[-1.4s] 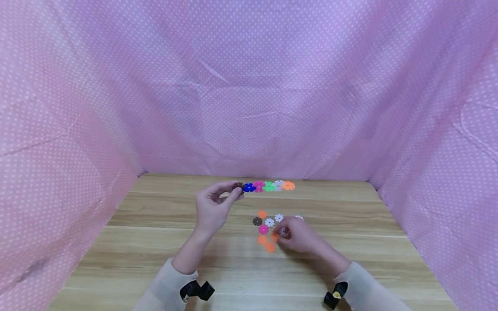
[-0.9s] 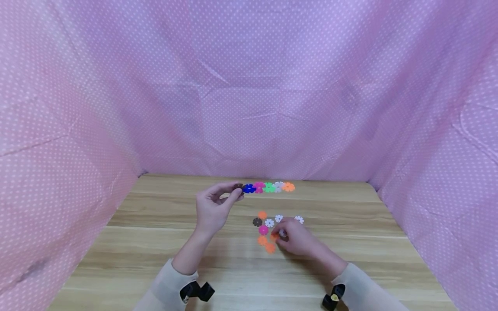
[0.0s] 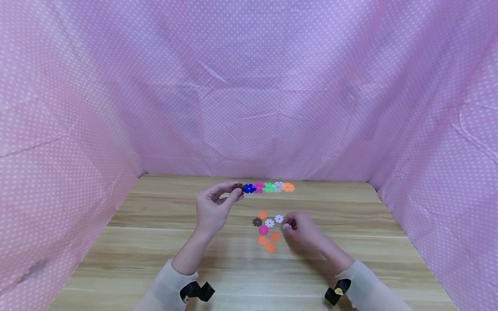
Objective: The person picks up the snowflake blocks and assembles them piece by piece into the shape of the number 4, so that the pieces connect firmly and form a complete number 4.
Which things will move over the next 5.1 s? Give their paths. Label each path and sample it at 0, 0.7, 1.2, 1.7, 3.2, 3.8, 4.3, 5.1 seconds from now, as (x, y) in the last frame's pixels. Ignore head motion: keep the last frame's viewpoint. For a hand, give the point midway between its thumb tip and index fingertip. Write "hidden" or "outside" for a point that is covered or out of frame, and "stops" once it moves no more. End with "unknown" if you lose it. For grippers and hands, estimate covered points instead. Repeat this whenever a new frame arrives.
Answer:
white snowflake block: (287, 226) (299, 186) (298, 186) (299, 186) (306, 179) (297, 187) (296, 190) (296, 184)
left hand: (237, 190) (236, 190) (235, 190) (237, 190) (246, 195) (263, 199) (261, 201) (262, 196)
right hand: (283, 228) (296, 186) (296, 185) (295, 186) (302, 180) (294, 188) (292, 192) (293, 182)

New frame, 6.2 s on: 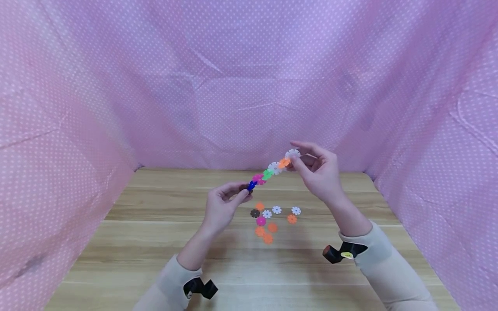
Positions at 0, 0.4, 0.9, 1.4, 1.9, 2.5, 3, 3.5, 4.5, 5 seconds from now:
multicolored snowflake block chain: (267, 175) (254, 161) (252, 154) (254, 154) (258, 155) (262, 157) (264, 158) (266, 160) (255, 153) (255, 155)
white snowflake block: (293, 156) (275, 134) (273, 126) (275, 126) (281, 128) (286, 130) (288, 131) (290, 134) (280, 126) (281, 128)
orange snowflake block: (272, 227) (272, 227) (272, 227) (275, 226) (274, 191) (257, 179) (252, 179) (251, 185) (244, 177) (243, 179)
left hand: (246, 191) (236, 182) (233, 177) (235, 178) (238, 180) (241, 181) (242, 182) (244, 184) (231, 179) (231, 181)
right hand: (289, 152) (281, 184) (269, 228) (270, 230) (272, 195) (261, 180) (257, 183) (254, 186) (275, 201) (274, 212)

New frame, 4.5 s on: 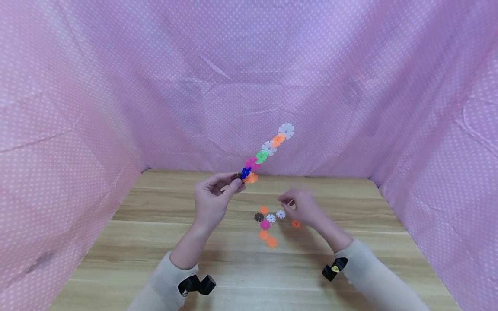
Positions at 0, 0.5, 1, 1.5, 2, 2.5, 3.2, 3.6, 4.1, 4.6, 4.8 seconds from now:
multicolored snowflake block chain: (261, 156) (262, 159) (262, 159) (262, 159) (263, 158) (263, 158) (266, 159) (267, 159) (267, 160) stops
white snowflake block: (286, 130) (287, 132) (288, 134) (287, 134) (288, 133) (288, 134) (290, 135) (291, 135) (292, 135) (292, 136) (294, 139)
white snowflake block: (281, 214) (281, 214) (281, 215) (283, 205) (278, 186) (276, 179) (273, 178) (271, 178) (268, 180) stops
right hand: (280, 205) (279, 216) (280, 217) (280, 206) (277, 187) (274, 180) (272, 179) (270, 179) (267, 180) stops

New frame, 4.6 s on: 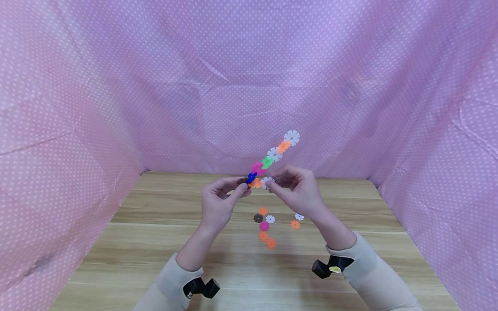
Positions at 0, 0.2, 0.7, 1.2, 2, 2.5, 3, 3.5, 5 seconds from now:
multicolored snowflake block chain: (267, 162) (269, 165) (270, 164) (261, 159) (258, 158) stops
white snowflake block: (291, 137) (293, 141) (294, 139) (285, 132) stops
orange snowflake block: (257, 183) (258, 185) (259, 184) (251, 181) (248, 179) stops
white snowflake block: (267, 183) (267, 184) (269, 183) (262, 179) (259, 177) stops
pink snowflake block: (265, 226) (265, 226) (265, 226) (265, 226) (265, 226) (264, 225) (267, 225) (271, 222) (275, 175)
left hand: (244, 186) (244, 187) (246, 186) (238, 183) (234, 182) stops
right hand: (266, 184) (265, 185) (266, 183) (267, 190) (263, 217) (260, 231) (262, 231) (265, 228) (276, 180)

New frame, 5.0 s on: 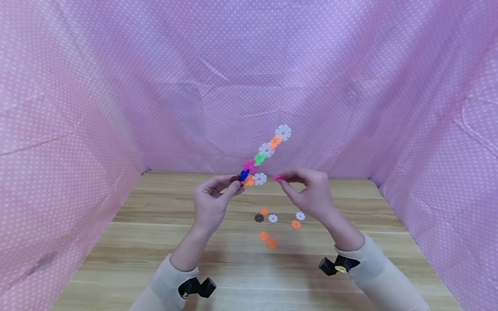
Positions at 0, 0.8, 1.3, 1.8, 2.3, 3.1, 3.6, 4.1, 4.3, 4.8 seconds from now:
right hand: (278, 181) (278, 186) (275, 189) (274, 189) (294, 180) (305, 211) (298, 227) (298, 228) (297, 229) (294, 221)

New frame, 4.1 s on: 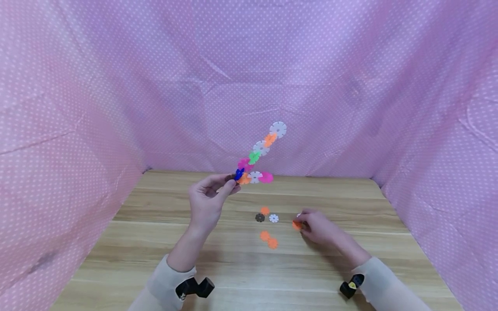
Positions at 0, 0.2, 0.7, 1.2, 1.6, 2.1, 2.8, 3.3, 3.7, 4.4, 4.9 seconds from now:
white snowflake block: (278, 130) (280, 130) (280, 131) (281, 131) (280, 132) (282, 133) (284, 135) (285, 137) (287, 139) (283, 134) (276, 126)
orange snowflake block: (297, 225) (297, 226) (295, 217) (290, 190) (284, 182) (283, 181) (283, 183) (280, 181) (280, 179) (274, 175) (266, 168)
right hand: (297, 228) (297, 228) (293, 220) (290, 191) (286, 182) (286, 181) (284, 183) (282, 182) (283, 181) (279, 179) (272, 187)

